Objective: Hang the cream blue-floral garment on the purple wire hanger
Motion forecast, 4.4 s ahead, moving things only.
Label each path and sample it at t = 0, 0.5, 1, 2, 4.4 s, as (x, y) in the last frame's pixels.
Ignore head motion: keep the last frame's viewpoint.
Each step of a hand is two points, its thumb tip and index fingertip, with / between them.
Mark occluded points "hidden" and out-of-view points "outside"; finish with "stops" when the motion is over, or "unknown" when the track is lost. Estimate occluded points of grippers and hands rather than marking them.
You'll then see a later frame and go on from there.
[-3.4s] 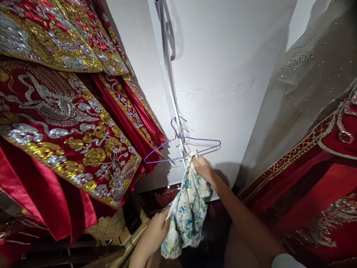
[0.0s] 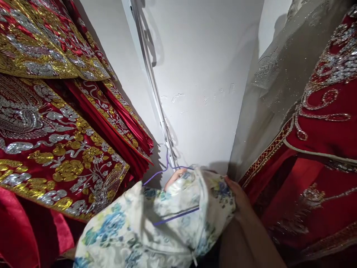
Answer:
cream blue-floral garment: (162, 227) (184, 197) (178, 197) (168, 192) (189, 222)
purple wire hanger: (163, 151) (177, 152) (168, 159) (171, 152) (171, 152)
right hand: (224, 179)/(218, 186) (226, 152)/(220, 156) (221, 155)/(216, 155) (187, 209)/(191, 219) (186, 207)/(182, 209)

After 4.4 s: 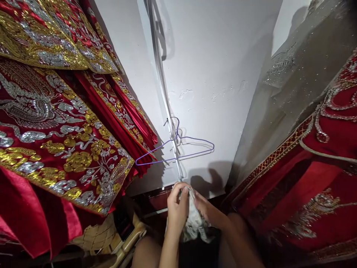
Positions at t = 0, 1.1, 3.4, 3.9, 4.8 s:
cream blue-floral garment: (194, 217) (185, 197) hidden hidden (170, 188)
purple wire hanger: (177, 146) (187, 150) hidden hidden (172, 150)
left hand: (188, 188)/(191, 190) (151, 193)/(148, 188) unknown
right hand: (191, 203)/(186, 204) (202, 165)/(210, 169) unknown

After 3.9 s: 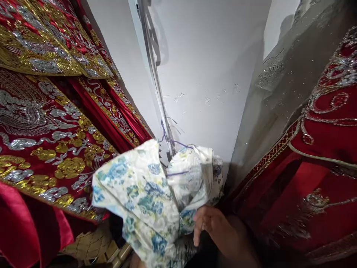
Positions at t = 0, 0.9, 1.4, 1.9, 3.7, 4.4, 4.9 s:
cream blue-floral garment: hidden (166, 192) (178, 179) (167, 183) (189, 239) (176, 213) (172, 204)
purple wire hanger: hidden (166, 154) (166, 154) (166, 154) (166, 154) (166, 154) (173, 157)
right hand: (212, 220)/(194, 222) (189, 209)/(196, 226) (180, 190)/(180, 201) (177, 161)/(172, 171) (181, 231)/(182, 224) (184, 167)/(180, 167) (190, 167)/(196, 169)

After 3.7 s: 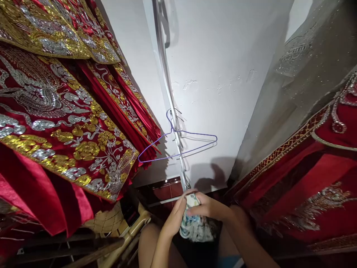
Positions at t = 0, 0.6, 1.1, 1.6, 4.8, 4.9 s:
cream blue-floral garment: (195, 222) (182, 199) (179, 190) (186, 184) (180, 184) (178, 188)
left hand: (186, 197)/(192, 189) (169, 208)/(170, 205) (148, 176)/(148, 180) (153, 157)/(154, 152) (151, 197)/(161, 186) unknown
right hand: (188, 215)/(188, 209) (191, 157)/(187, 156) (197, 157)/(203, 159) (212, 153)/(211, 133) (217, 140)/(212, 146) (216, 145)/(210, 150)

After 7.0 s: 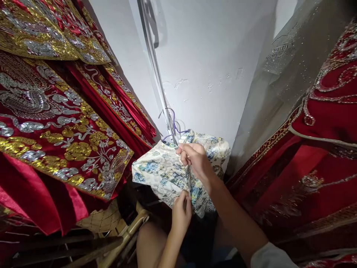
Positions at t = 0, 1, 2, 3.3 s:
cream blue-floral garment: (180, 170) (177, 166) (189, 163) (174, 196)
left hand: (191, 197)/(191, 203) (130, 151)/(132, 154) (155, 173)/(155, 175) (170, 202)/(161, 214)
right hand: (180, 145)/(177, 155) (183, 177)/(185, 187) (189, 191)/(192, 201) (183, 158)/(180, 141)

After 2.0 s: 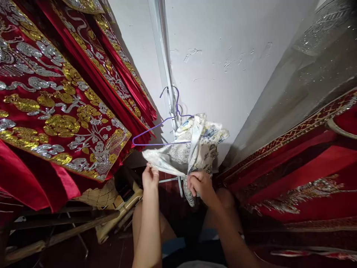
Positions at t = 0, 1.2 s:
cream blue-floral garment: (190, 151) (171, 183)
left hand: (153, 158)/(152, 160) (167, 188)/(157, 198)
right hand: (188, 179)/(190, 190) (185, 145)/(183, 126)

